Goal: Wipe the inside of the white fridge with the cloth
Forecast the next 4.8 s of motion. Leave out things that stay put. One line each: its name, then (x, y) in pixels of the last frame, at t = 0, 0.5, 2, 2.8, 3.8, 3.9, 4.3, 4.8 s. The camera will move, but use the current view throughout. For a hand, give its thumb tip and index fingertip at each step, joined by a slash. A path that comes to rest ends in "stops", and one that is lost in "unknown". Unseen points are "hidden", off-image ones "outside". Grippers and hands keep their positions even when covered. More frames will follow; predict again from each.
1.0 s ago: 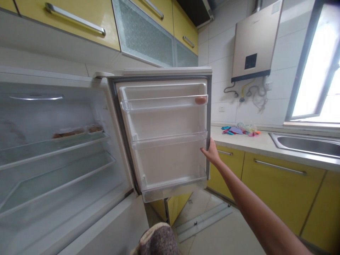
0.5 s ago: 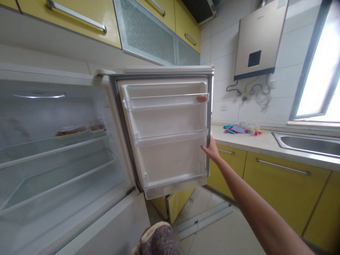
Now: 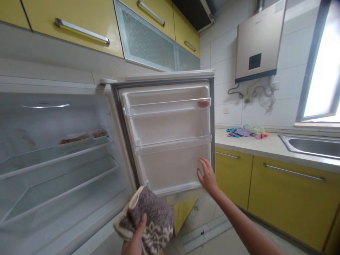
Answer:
brown and cream patterned cloth: (148, 220) (170, 198) (180, 199) (185, 205) (193, 197) (197, 195) (197, 194) (167, 199)
left hand: (144, 216)/(141, 211) (166, 204)/(173, 189) (179, 205)/(182, 190) (178, 200)/(177, 192) (164, 203)/(164, 203) (159, 202)/(159, 203) (149, 203)/(148, 205) (147, 205)/(149, 205)
right hand: (200, 169)/(198, 159) (192, 190)/(193, 194) (204, 192)/(200, 187) (200, 197)/(193, 194) (189, 203)/(188, 196) (194, 201)/(193, 195) (194, 200)/(193, 195) (163, 209)/(164, 199)

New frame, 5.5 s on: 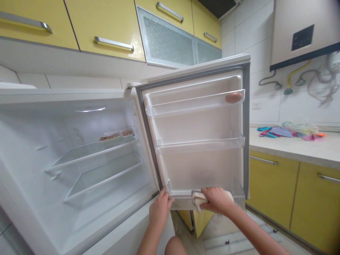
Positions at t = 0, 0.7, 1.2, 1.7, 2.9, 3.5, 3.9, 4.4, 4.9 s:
brown and cream patterned cloth: (208, 199) (210, 198) (193, 197) (220, 192) (198, 197) (196, 185) (179, 197) (221, 203) (199, 200)
right hand: (205, 205)/(205, 198) (204, 205)/(204, 197) (190, 205)/(190, 196) (218, 198)/(218, 192) (195, 203)/(195, 197) (198, 189)/(192, 184) (177, 200)/(175, 196) (220, 205)/(212, 202) (195, 202)/(191, 200)

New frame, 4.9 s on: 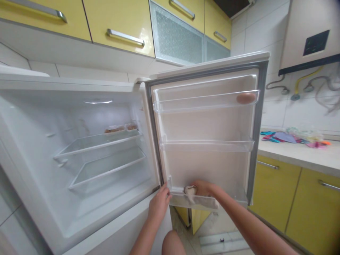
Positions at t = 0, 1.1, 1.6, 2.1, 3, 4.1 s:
brown and cream patterned cloth: (199, 197) (219, 184) (226, 160) (215, 173) (199, 174) hidden
right hand: (196, 198)/(191, 196) (222, 183)/(213, 181) (229, 166)/(217, 158) (218, 177)/(212, 178) (200, 177)/(195, 174) unknown

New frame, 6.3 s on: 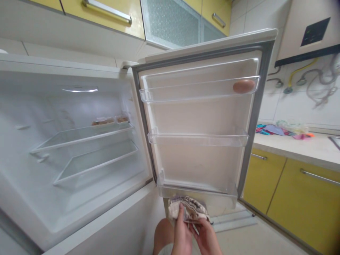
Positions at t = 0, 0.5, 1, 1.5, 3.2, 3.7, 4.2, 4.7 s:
brown and cream patterned cloth: (187, 210) (152, 197) (180, 201) (157, 193) (234, 211) (180, 201) (163, 187) (218, 192)
left hand: (182, 204)/(186, 203) (150, 193)/(152, 191) (174, 197)/(179, 196) (157, 190)/(158, 190) (235, 209)/(241, 206) (178, 198)/(177, 195) (172, 195)/(164, 186) (228, 202)/(232, 189)
right hand: (198, 216)/(196, 215) (233, 206)/(231, 193) (234, 201)/(231, 192) (234, 202)/(231, 194) (243, 203)/(233, 194) (240, 201)/(233, 192) (238, 201)/(233, 192) (240, 202)/(234, 188)

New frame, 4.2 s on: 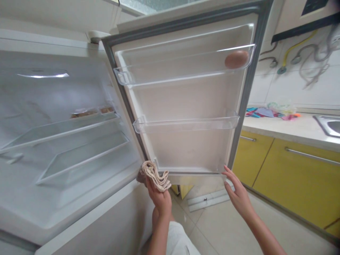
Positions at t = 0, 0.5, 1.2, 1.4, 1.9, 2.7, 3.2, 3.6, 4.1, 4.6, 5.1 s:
brown and cream patterned cloth: (154, 176) (208, 175) (169, 176) (164, 168) (137, 159) (146, 124) (199, 118) (193, 132) (192, 126) (159, 130) (180, 125)
left hand: (163, 183)/(154, 175) (217, 183)/(220, 172) (168, 181)/(168, 171) (161, 171)/(160, 163) (126, 159)/(134, 154) (161, 134)/(160, 116) (223, 131)/(225, 114) (202, 127)/(203, 117) (145, 131)/(145, 124) (134, 132)/(139, 118) (139, 129)/(140, 123)
right hand: (225, 181)/(221, 174) (227, 182)/(222, 170) (225, 182)/(221, 171) (224, 184)/(221, 172) (223, 184)/(221, 172) (228, 127)/(228, 112) (222, 119)/(220, 102) (198, 126)/(197, 106) (179, 131)/(180, 119) (138, 138)/(138, 125) (171, 134)/(163, 116)

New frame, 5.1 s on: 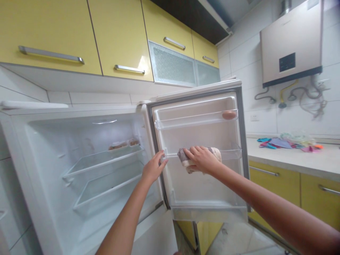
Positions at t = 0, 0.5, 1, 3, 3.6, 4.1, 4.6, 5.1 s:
brown and cream patterned cloth: (198, 158) (222, 156) (222, 155) (179, 153) (178, 154) (209, 155) (224, 152) (193, 149)
right hand: (190, 165)/(184, 151) (221, 158)/(216, 146) (213, 155)/(216, 150) (174, 154)/(176, 151) (174, 154)/(177, 156) (204, 153)/(208, 155) (220, 151)/(216, 150) (191, 150)/(188, 148)

